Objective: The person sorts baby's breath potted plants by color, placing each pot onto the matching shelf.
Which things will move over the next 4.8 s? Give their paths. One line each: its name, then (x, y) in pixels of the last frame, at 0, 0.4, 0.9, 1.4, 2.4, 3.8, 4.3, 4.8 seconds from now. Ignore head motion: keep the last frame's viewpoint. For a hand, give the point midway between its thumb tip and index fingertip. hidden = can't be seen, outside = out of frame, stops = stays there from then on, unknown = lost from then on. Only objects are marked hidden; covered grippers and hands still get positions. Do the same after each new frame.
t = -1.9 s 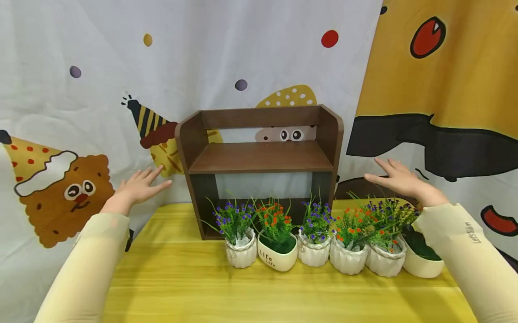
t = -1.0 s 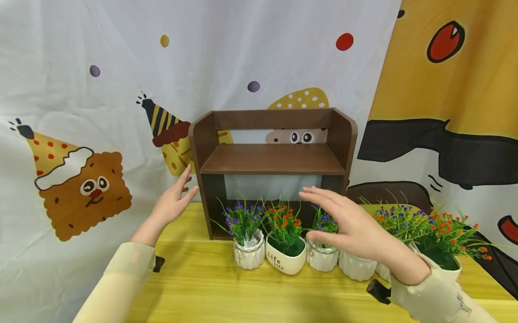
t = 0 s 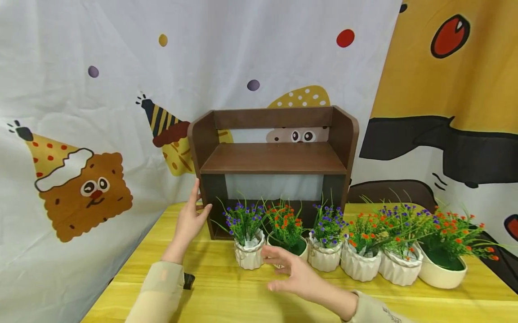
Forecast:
right hand: (264, 264) (265, 258) (260, 258) (260, 257) (255, 250) (247, 238) stops

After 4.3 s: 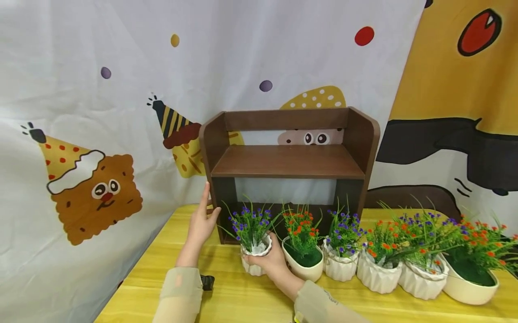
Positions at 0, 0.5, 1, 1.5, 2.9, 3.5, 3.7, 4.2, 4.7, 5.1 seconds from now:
purple flowers in white ribbed pot: (255, 246) (254, 247) (253, 244) (248, 240) (243, 218) (245, 202) (245, 194) (246, 177) (247, 153) (246, 137)
right hand: (256, 245) (255, 246) (252, 243) (247, 239) (244, 214) (246, 198) (246, 192) (247, 176) (250, 151) (247, 136)

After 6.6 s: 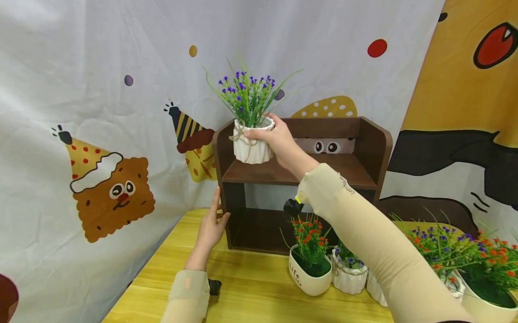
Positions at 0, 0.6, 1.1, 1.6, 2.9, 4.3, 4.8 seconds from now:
purple flowers in white ribbed pot: (253, 124) (248, 131) (242, 139) (241, 144) stops
right hand: (253, 123) (248, 129) (243, 137) (243, 141) (245, 144) (299, 169) (321, 269)

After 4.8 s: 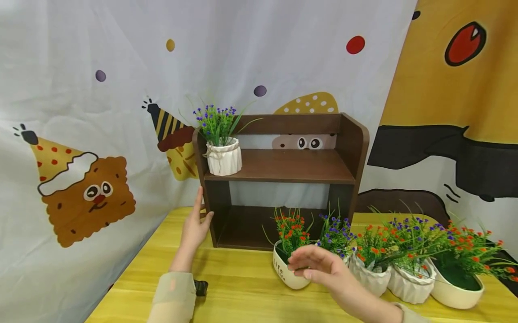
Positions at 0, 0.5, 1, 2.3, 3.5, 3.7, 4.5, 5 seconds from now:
orange flowers in oval 'Life' pot: (292, 249) (292, 249) (292, 249) (285, 252) (283, 252) (283, 253) (281, 250) (277, 250)
right hand: (300, 265) (304, 291) (316, 276) (297, 260) (290, 259) (291, 259) (291, 255) (287, 255)

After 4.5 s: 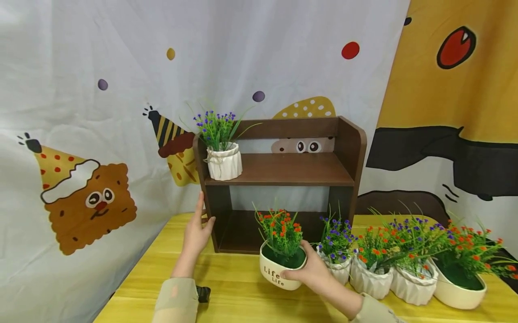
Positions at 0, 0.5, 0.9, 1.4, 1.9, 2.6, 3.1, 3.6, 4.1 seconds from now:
orange flowers in oval 'Life' pot: (282, 253) (279, 253) (277, 251) (271, 249) (267, 249) (256, 245) (249, 244) (245, 238) (240, 235)
right hand: (293, 258) (289, 257) (290, 253) (283, 252) (275, 253) (262, 250) (254, 249) (250, 242) (245, 239)

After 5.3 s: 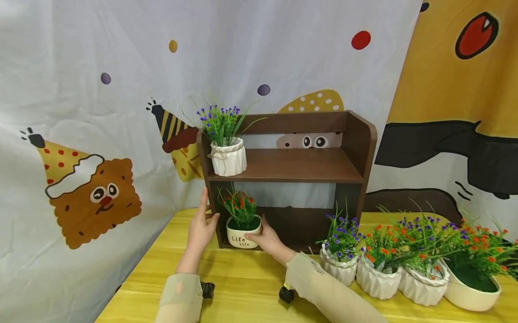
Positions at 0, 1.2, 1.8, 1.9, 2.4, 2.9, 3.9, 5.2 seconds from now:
purple flowers in white ribbed pot: (341, 256) (341, 256) (341, 256) (341, 256) (341, 256) (341, 256) (327, 255) (327, 254)
right hand: (256, 224) (263, 249) (310, 289) (318, 289) (353, 287) (351, 283) (340, 268) (327, 254)

